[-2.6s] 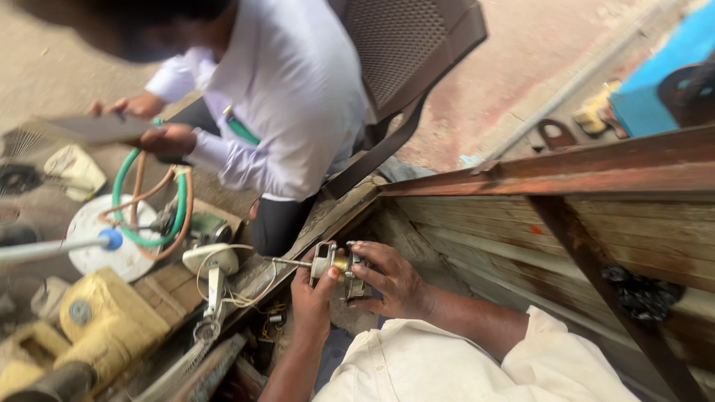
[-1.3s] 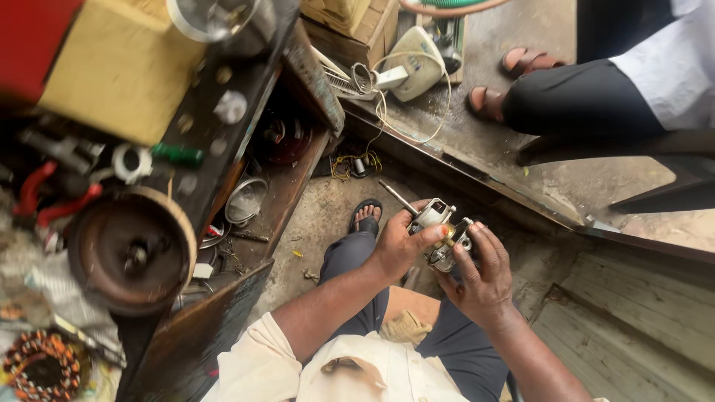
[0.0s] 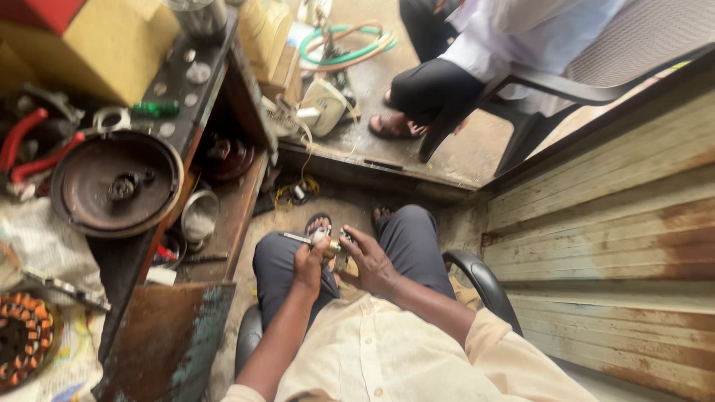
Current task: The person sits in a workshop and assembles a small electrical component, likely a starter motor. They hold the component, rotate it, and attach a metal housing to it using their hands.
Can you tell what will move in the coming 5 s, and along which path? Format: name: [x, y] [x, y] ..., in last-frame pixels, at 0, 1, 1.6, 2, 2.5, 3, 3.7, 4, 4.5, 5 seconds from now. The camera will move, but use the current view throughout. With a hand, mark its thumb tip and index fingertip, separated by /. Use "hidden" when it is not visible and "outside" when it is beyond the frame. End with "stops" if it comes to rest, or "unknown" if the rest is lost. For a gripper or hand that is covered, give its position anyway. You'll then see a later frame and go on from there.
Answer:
small metal motor assembly with shaft: [331, 245] [339, 249] [336, 249] [343, 250] [353, 252] [356, 253] [353, 254] [352, 253] [352, 255] [354, 249]
left hand: [324, 239]/[326, 234] [331, 240]/[334, 238] [330, 244]/[333, 241] [339, 245]/[340, 237] [350, 248]/[351, 238] [352, 249]/[352, 239] [357, 254]/[350, 238] [352, 247]/[351, 240] stops
right hand: [341, 273]/[342, 237] [342, 274]/[350, 232] [347, 275]/[352, 238] [351, 278]/[361, 238] [353, 282]/[368, 237] [353, 283]/[366, 237] [353, 283]/[362, 240] [350, 284]/[360, 239] [349, 284]/[360, 239] [352, 279]/[364, 236]

